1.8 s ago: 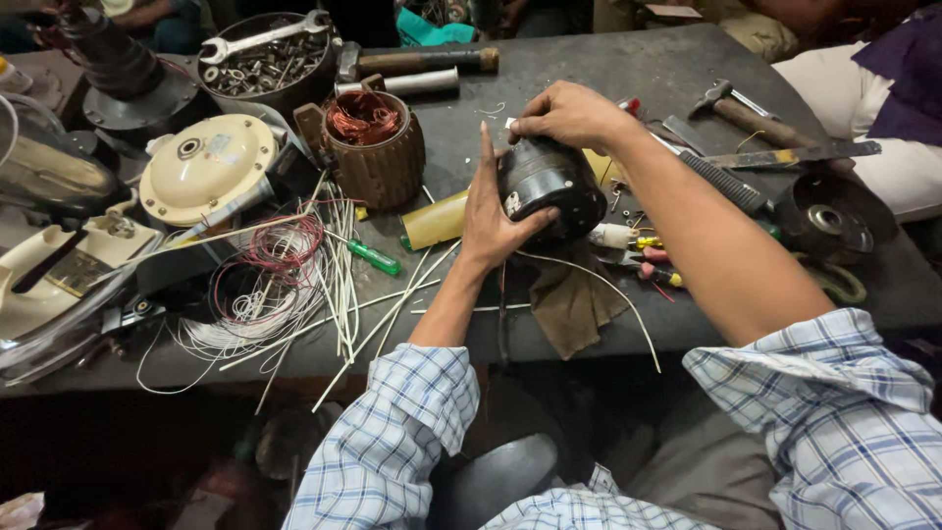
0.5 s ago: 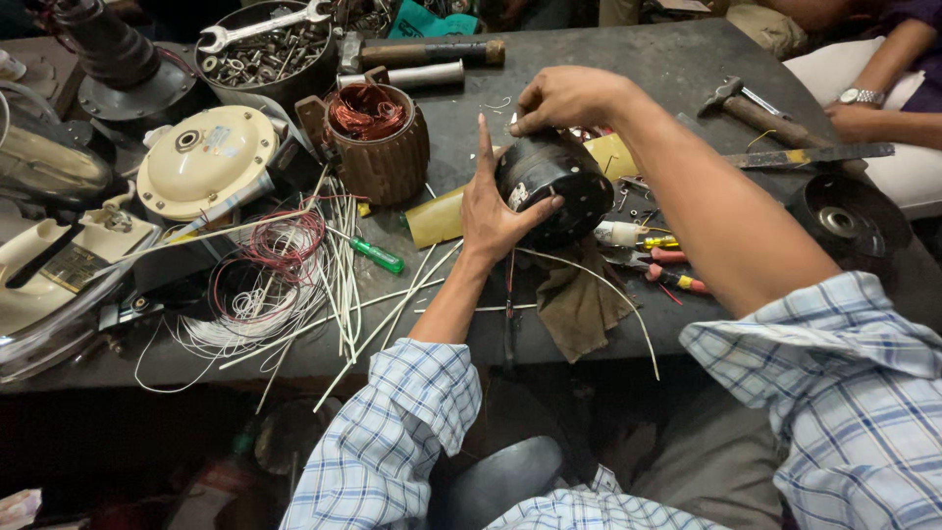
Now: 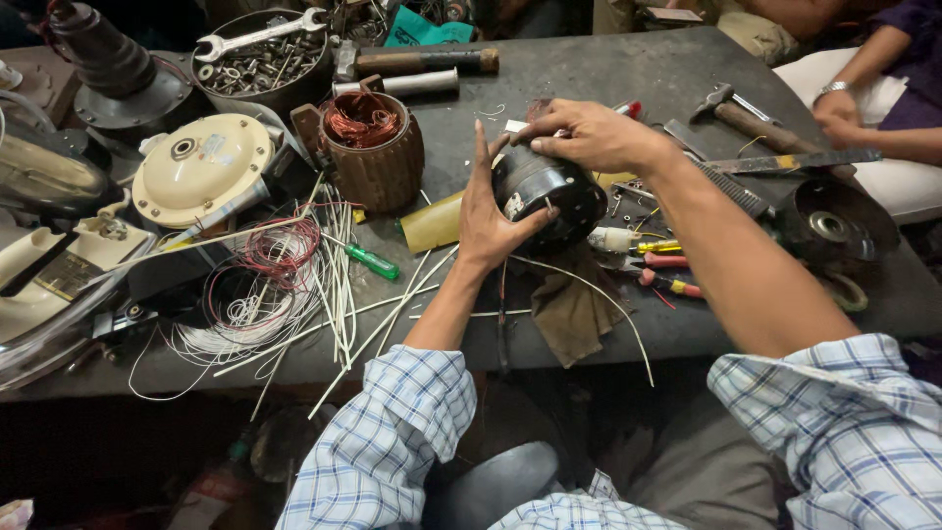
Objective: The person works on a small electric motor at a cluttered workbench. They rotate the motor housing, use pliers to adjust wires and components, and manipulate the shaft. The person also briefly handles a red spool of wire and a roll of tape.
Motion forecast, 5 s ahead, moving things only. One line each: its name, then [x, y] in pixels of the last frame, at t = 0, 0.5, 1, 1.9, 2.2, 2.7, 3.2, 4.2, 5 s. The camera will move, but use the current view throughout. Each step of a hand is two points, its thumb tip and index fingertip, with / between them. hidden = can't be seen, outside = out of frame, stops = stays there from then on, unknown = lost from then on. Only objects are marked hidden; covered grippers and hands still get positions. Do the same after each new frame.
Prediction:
black electric motor: [548, 193] [536, 188] [552, 214] [570, 220] [567, 216] [539, 198] [537, 187] [541, 188] [546, 185]
red-handled pliers: [653, 271] [653, 271] [656, 270] [572, 165] [559, 156] [718, 200] [741, 207] stops
left hand: [556, 213]/[470, 120] [542, 226]/[454, 129] [568, 259]/[490, 171] [587, 268]/[506, 184] [586, 264]/[502, 179] [559, 229]/[467, 145] [572, 213]/[477, 142] [575, 209]/[491, 139] [577, 206]/[494, 136]
right hand: [536, 148]/[521, 136] [656, 176]/[649, 151] [684, 309]/[656, 252] [656, 166]/[626, 133] [649, 144]/[604, 120] [719, 242]/[747, 208] [653, 213]/[631, 198] [633, 220]/[620, 207] [607, 183]/[607, 166]

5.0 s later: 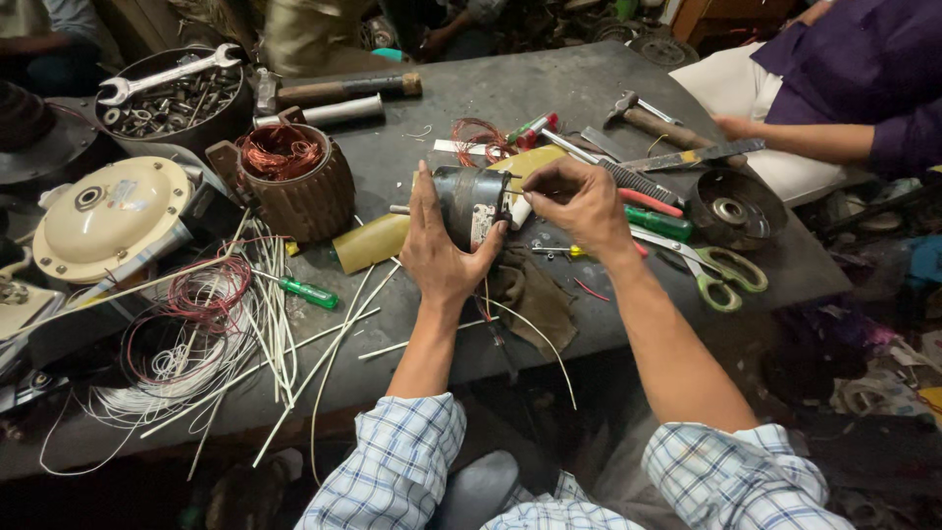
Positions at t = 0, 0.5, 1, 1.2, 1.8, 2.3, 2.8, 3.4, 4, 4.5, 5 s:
right hand: [530, 199]/[528, 184] [527, 200]/[529, 188] [527, 201]/[530, 185] [532, 201]/[531, 187] [525, 203]/[531, 190] [525, 201]/[532, 187] [527, 187]/[528, 204] [526, 213]/[535, 185] [524, 181]/[521, 213] [530, 192]/[535, 184] [521, 180]/[534, 190]

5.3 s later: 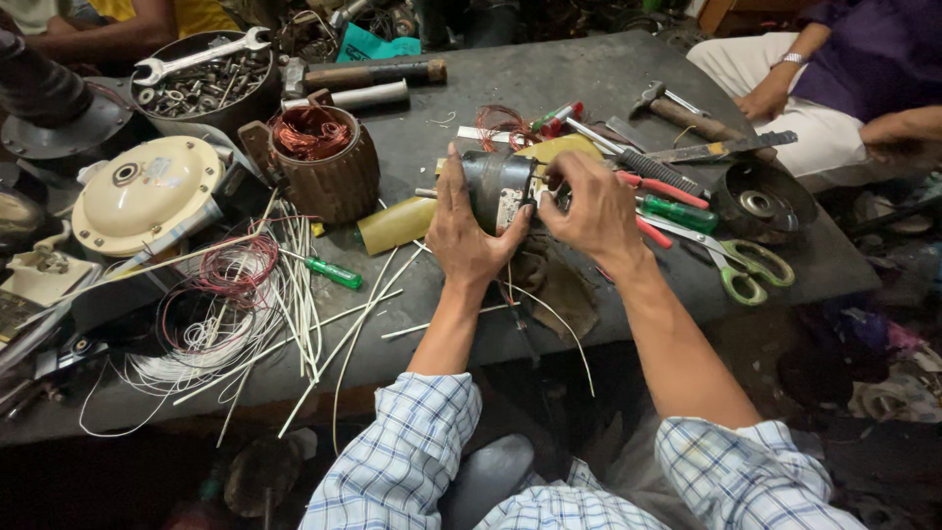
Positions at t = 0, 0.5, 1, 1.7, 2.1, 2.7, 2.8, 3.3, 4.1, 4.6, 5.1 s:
right hand: [547, 193]/[559, 177] [538, 173]/[550, 197] [547, 171]/[553, 165] [549, 182]/[560, 174] [545, 199]/[554, 182] [546, 195]/[555, 177] [550, 186]/[557, 169] [546, 194]/[557, 174] [547, 181]/[559, 174] [540, 167]/[548, 184] [544, 176]/[554, 175]

